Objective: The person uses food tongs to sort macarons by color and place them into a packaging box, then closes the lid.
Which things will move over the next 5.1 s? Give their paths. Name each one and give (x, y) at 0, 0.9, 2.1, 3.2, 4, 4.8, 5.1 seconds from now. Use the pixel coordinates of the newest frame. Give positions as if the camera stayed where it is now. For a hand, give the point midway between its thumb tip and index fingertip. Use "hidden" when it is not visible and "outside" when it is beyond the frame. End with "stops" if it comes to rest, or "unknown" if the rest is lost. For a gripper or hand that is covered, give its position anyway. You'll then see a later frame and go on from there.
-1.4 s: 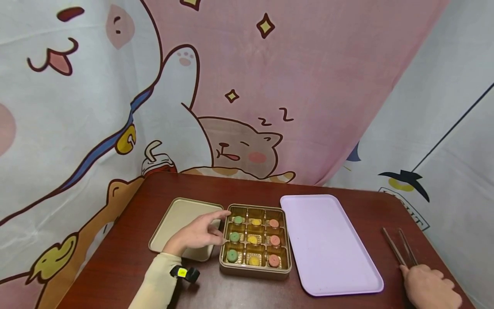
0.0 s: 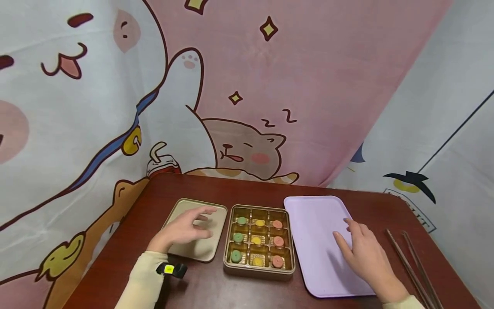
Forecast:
gold square tin lid: (194, 229) (192, 228) (189, 227) (202, 224) (226, 227) (262, 232) (264, 233)
left hand: (220, 223) (177, 219) (175, 217) (184, 206) (206, 210) (238, 217) (241, 219)
right hand: (347, 228) (256, 222) (239, 228) (239, 224) (264, 224) (299, 229) (300, 230)

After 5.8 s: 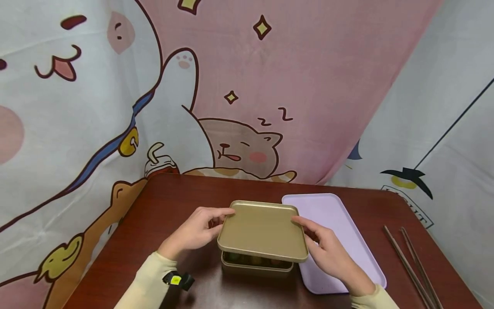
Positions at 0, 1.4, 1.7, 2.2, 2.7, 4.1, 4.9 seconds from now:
left hand: (235, 220) (239, 205) (239, 208) (238, 213) (238, 215) (236, 219) (238, 213)
right hand: (302, 226) (299, 211) (297, 215) (292, 220) (292, 222) stops

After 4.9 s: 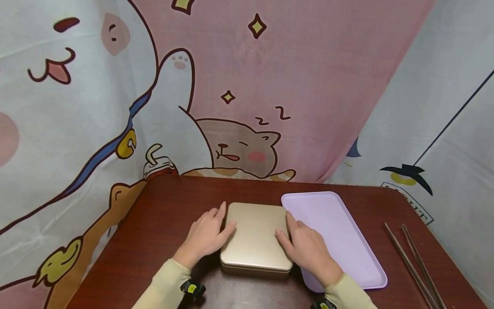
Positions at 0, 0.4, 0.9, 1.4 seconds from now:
left hand: (237, 214) (252, 218) stops
right hand: (287, 222) (276, 220) (274, 222) (273, 222)

